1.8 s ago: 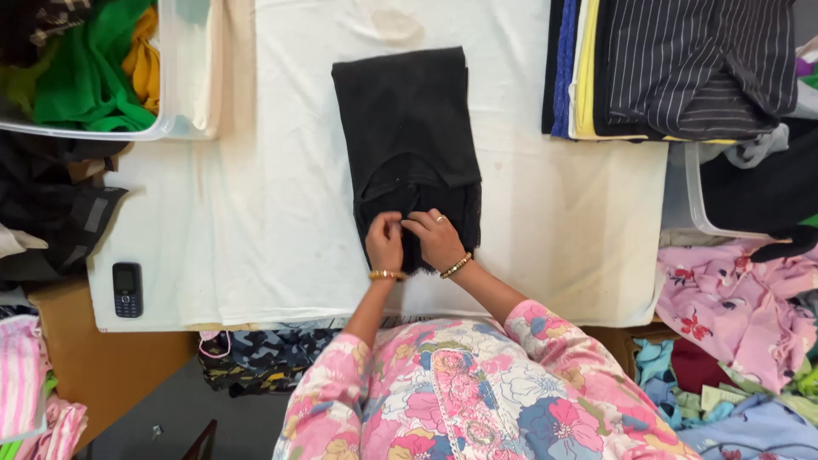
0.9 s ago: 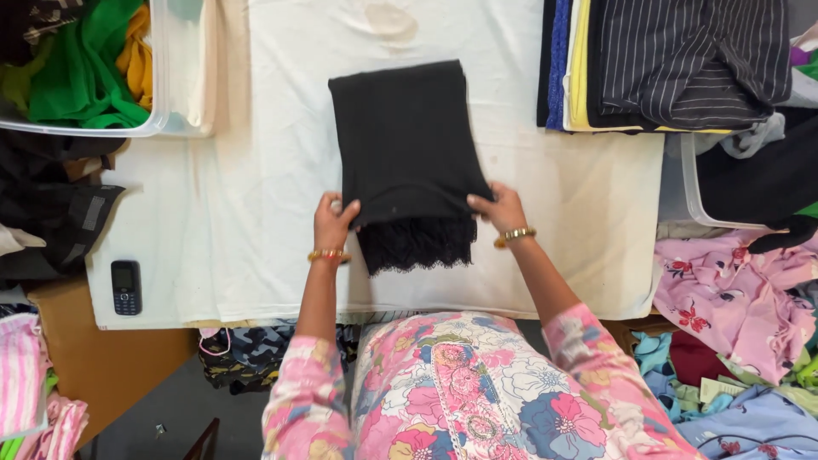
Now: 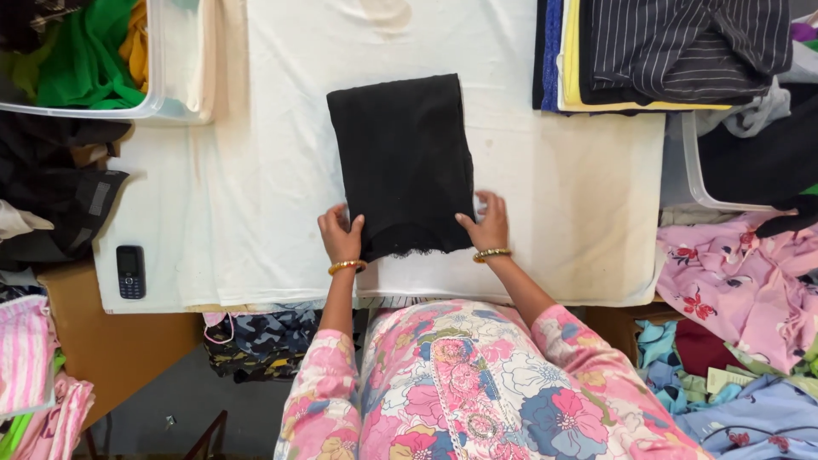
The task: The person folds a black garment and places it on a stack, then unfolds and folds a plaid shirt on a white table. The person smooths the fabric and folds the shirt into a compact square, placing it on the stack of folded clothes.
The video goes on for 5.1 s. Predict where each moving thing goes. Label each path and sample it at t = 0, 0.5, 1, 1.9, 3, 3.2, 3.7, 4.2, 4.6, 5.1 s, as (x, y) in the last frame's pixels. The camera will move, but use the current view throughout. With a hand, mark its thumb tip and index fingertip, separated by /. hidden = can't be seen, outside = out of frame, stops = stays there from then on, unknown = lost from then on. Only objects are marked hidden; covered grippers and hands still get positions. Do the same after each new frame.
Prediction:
black top with lace hem: (403, 166) (411, 166) (441, 207) outside (713, 10) (706, 21) outside (699, 29) stops
left hand: (364, 219)/(348, 212) (375, 214)/(375, 203) (370, 221)/(374, 208) (651, 27)/(645, 11) outside outside (697, 86)/(729, 23) (474, 260)/(490, 227) (396, 263)/(400, 235) (127, 50)/(128, 27)
right hand: (458, 215)/(479, 193) (464, 208)/(465, 195) (507, 213)/(494, 192) (754, 51)/(782, 33) outside outside (703, 47)/outside (629, 205)/(682, 186) (438, 254)/(436, 222) (403, 232)/(405, 183)

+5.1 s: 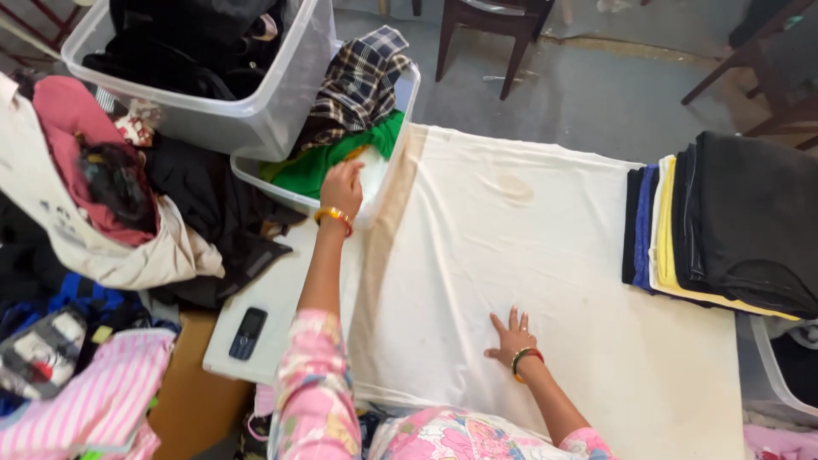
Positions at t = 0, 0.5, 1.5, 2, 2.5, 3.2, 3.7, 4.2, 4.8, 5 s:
dark plaid shirt: (355, 87) (371, 83) (497, 280) (504, 275) (656, 310) (419, 233) (438, 225) (460, 261) (455, 267) (454, 270)
left hand: (356, 177)/(362, 167) (363, 117)/(368, 119) (501, 348)/(516, 342) (437, 294)/(447, 281) (533, 397)/(551, 371) (360, 300)/(331, 286) (353, 252)/(349, 247) (366, 316)/(361, 296) (325, 306)/(320, 290) (386, 316)/(390, 293)
right hand: (485, 356)/(492, 312) (487, 378)/(493, 317) (535, 349)/(521, 340) (628, 317)/(624, 326) (616, 230)/(635, 219) (477, 308)/(512, 279) (560, 264)/(564, 253) (538, 339)/(548, 323) (544, 362)/(546, 345) (511, 369)/(511, 352)

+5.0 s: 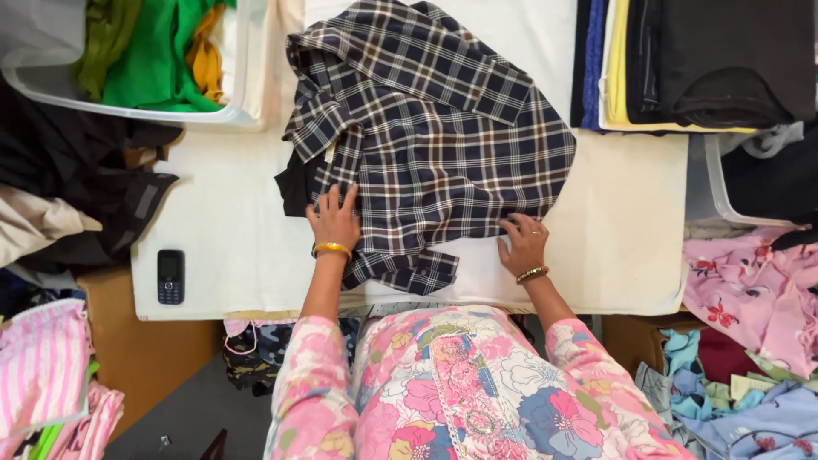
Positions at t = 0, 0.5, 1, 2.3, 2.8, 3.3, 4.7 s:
dark plaid shirt: (422, 147) (412, 143) (408, 134) (411, 110) (422, 146) (418, 153) (397, 156)
left hand: (350, 213)/(347, 186) (297, 226)/(306, 206) (294, 228)/(312, 201) (293, 200)/(293, 191) (300, 245)/(303, 239) (376, 224)/(378, 203) (347, 228)/(342, 207)
right hand: (499, 241)/(499, 225) (472, 261)/(452, 255) (464, 129)/(454, 137) (542, 157)/(547, 152) (533, 210)/(540, 207) (460, 227)/(460, 198) (460, 70)/(454, 69)

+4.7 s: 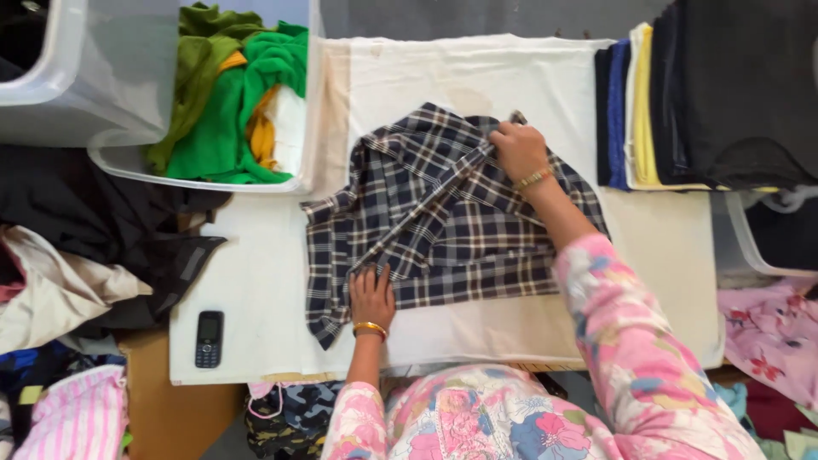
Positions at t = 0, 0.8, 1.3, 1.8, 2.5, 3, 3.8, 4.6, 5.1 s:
dark plaid shirt: (441, 217) (469, 200) (467, 201) (486, 209) (454, 206) (463, 209) (475, 251) (465, 260) (464, 258)
left hand: (390, 285)/(385, 265) (365, 288)/(369, 285) (368, 282)/(334, 289) (374, 267)/(343, 264) (366, 119)/(348, 100) (361, 154)/(353, 132) (400, 247)/(395, 229) (312, 208)/(318, 198) (336, 212)/(332, 226)
right hand: (501, 141)/(495, 140) (572, 279)/(561, 261) (577, 267)/(573, 261) (590, 271)/(579, 261) (548, 140)/(538, 140) (565, 157)/(567, 154) (467, 275)/(466, 246) (485, 300)/(482, 279) (487, 334)/(488, 322)

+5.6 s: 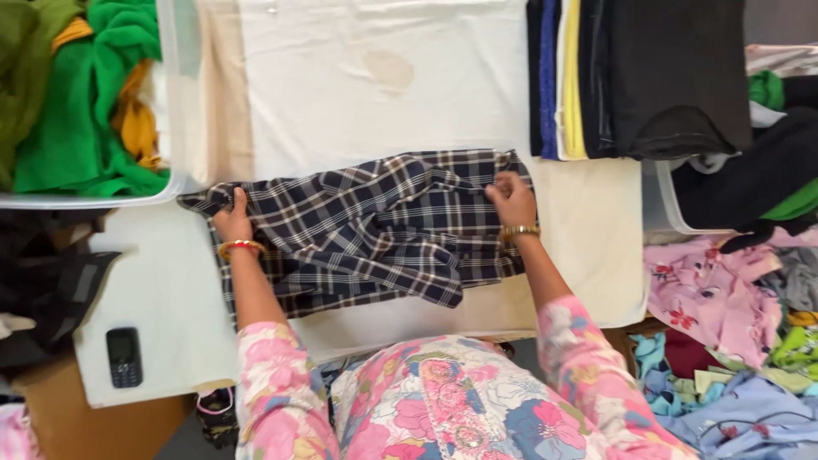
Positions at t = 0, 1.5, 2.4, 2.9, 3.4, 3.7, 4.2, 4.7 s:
dark plaid shirt: (377, 230) (388, 223) (388, 230) (389, 230) (389, 228) (403, 221) (404, 214) (396, 209)
left hand: (241, 187)/(248, 202) (271, 220)/(250, 200) (288, 218)/(287, 204) (283, 192)/(279, 186) (283, 188)/(284, 165) (289, 185)/(289, 161) (259, 242)/(229, 233) (222, 205)/(206, 198)
right hand: (486, 188)/(495, 179) (418, 306)/(401, 282) (467, 222)/(490, 184) (517, 175)/(511, 170) (489, 170)/(500, 152) (514, 159)/(524, 149) (491, 187)/(499, 167) (461, 215)/(469, 183)

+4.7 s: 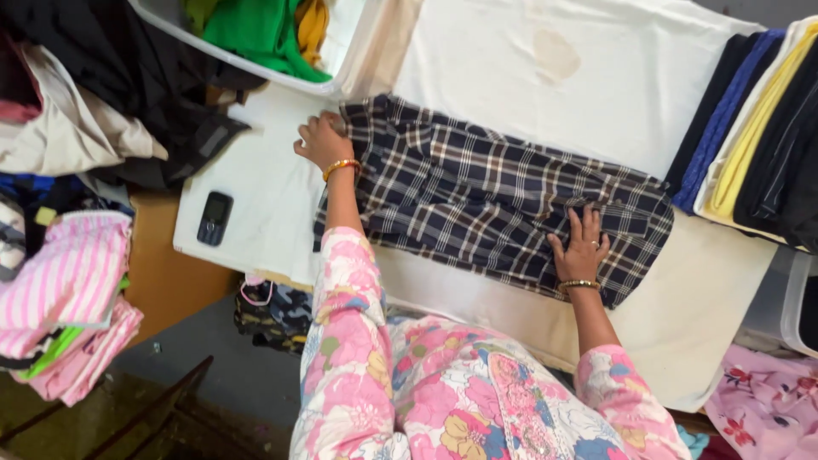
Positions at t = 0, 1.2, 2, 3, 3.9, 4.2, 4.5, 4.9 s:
dark plaid shirt: (492, 202) (474, 192) (473, 205) (486, 220) (489, 212) (492, 218) (497, 216) (480, 215)
left hand: (345, 131)/(336, 118) (295, 208)/(290, 202) (314, 196)/(304, 191) (496, 258)/(516, 234) (439, 240)/(433, 217) (448, 224)/(448, 207) (477, 234)/(486, 211) (569, 300)/(599, 279)
right hand: (549, 235)/(570, 209) (484, 258)/(487, 227) (427, 274)/(411, 251) (612, 292)/(661, 288) (561, 283)/(576, 270) (572, 283)/(589, 269) (609, 283)/(640, 271) (609, 282)/(626, 275)

